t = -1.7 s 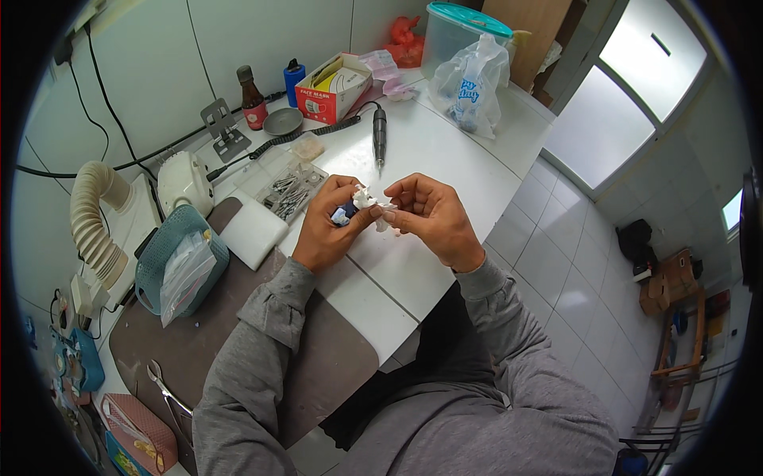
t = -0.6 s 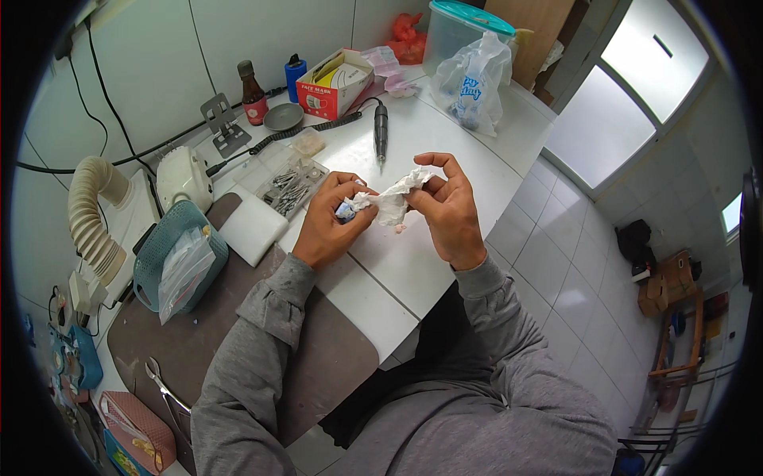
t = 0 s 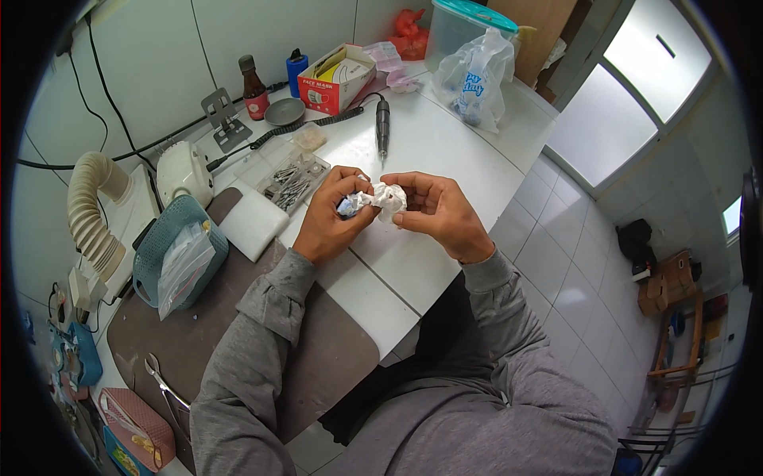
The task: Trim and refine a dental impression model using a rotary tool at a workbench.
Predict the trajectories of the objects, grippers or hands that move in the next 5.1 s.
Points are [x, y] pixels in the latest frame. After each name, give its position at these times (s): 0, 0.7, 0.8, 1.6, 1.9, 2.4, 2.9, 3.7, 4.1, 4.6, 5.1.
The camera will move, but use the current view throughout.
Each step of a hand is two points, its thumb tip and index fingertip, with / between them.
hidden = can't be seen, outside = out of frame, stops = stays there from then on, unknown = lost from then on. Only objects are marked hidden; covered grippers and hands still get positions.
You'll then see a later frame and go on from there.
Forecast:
crumpled white tissue: [386, 199] [419, 194] [423, 195] [402, 196] [397, 203] [394, 219] [403, 221] [392, 227] [390, 228] [395, 236] [396, 241]
left hand: [374, 210]/[373, 195] [370, 192]/[367, 183] stops
right hand: [396, 206]/[384, 183] [437, 196]/[434, 186] [436, 203]/[433, 192] [434, 216]/[410, 191] [431, 217]/[402, 198] [429, 222]/[395, 212] [429, 228]/[395, 214] [402, 236]/[394, 224] [401, 237]/[391, 225] [404, 237]/[398, 231] [416, 239]/[401, 232]

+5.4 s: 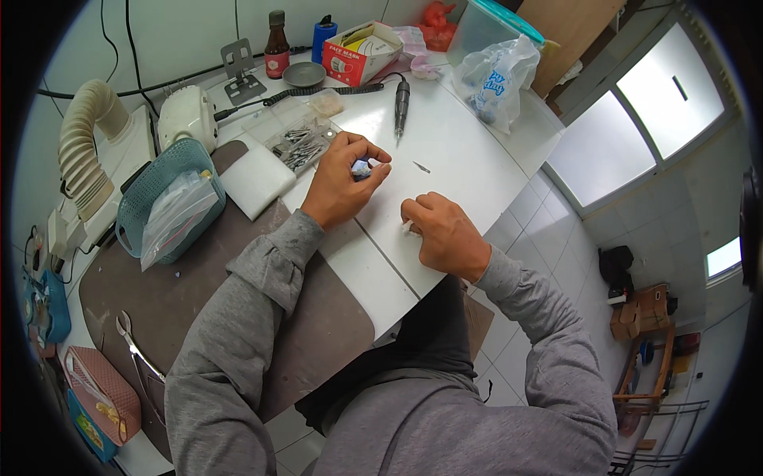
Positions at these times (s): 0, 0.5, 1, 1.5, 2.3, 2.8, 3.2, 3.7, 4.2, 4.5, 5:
crumpled white tissue: [409, 227] [469, 228] [537, 294] [503, 265] [475, 296] [505, 238] [524, 190] hidden hidden hidden hidden
light blue dental model: [360, 169] [363, 169] [325, 157] [296, 146] [291, 147] [290, 175] [289, 177] [288, 180] [318, 162] [331, 149] [341, 161]
left hand: [386, 170]/[383, 162] [386, 170]/[383, 163] [356, 156]/[357, 152] [321, 143]/[324, 136] [315, 146]/[320, 136] [305, 171]/[307, 171] [293, 180]/[291, 187] [301, 173]/[298, 181] [345, 148]/[348, 153] [361, 142]/[361, 150] [374, 157]/[373, 163]
right hand: [424, 229]/[411, 219] [471, 225]/[466, 223] [536, 294]/[539, 281] [501, 268]/[504, 257] [476, 298]/[478, 288] [507, 233]/[505, 231] [531, 184]/[528, 182] [483, 306]/[483, 308] [492, 315]/[490, 313] [519, 232]/[515, 224] [464, 109]/[456, 100]

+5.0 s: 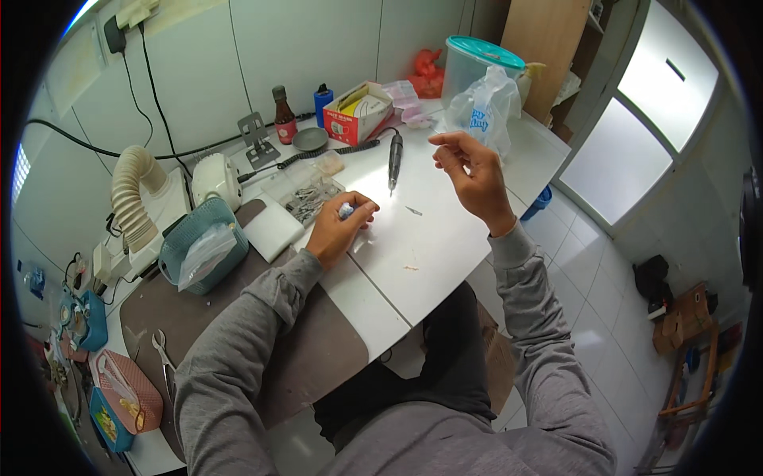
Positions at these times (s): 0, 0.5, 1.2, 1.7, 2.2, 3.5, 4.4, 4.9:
dark gray rotary tool handpiece: [395, 161] [394, 168] [381, 163] [380, 196] stops
left hand: [372, 205]/[374, 210] [374, 210]/[376, 217] [376, 213]/[352, 196] [391, 226]/[348, 196] [385, 226]/[353, 192] stops
right hand: [442, 152]/[434, 144] [405, 178]/[386, 170] [385, 165]/[378, 157] [372, 202]/[392, 191] stops

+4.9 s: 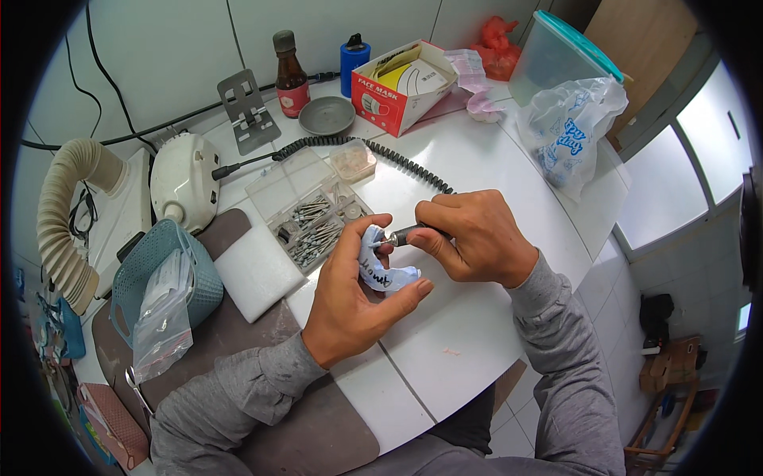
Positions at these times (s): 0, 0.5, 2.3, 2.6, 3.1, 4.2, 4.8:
left hand: [424, 290]/[387, 223] [425, 289]/[387, 224] [434, 292]/[393, 238] stops

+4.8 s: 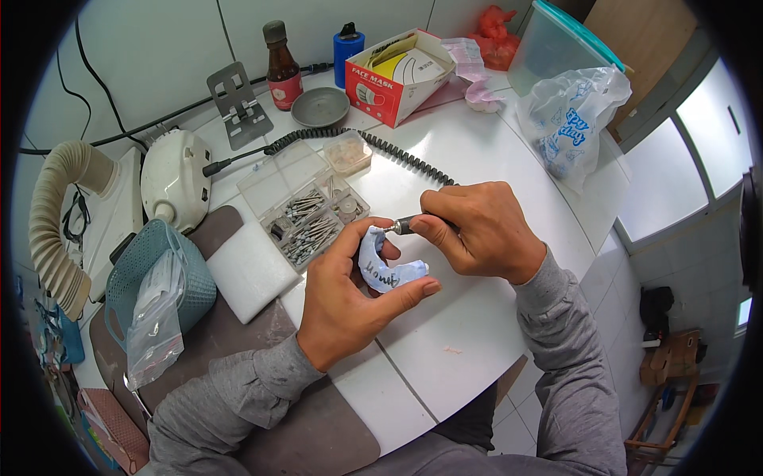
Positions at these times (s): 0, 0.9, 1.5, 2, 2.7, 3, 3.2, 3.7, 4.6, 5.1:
left hand: [432, 288]/[390, 230] [433, 287]/[391, 232] [432, 288]/[391, 231] [433, 289]/[392, 230] [432, 288]/[391, 231] [432, 288]/[391, 231] [431, 288]/[391, 230] [428, 290]/[388, 231] [359, 231]/[338, 205] [372, 243]/[353, 210]

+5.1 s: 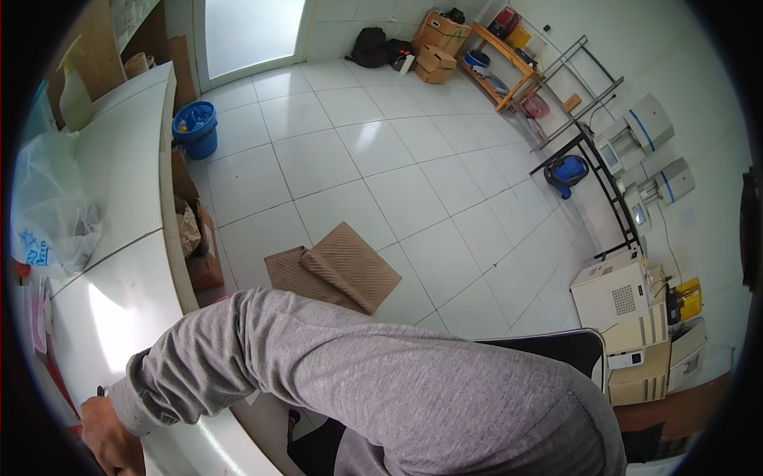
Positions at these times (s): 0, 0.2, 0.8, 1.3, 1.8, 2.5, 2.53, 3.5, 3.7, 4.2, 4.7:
dark gray rotary tool handpiece: hidden [117, 463] [137, 456] [136, 455] [134, 453] stops

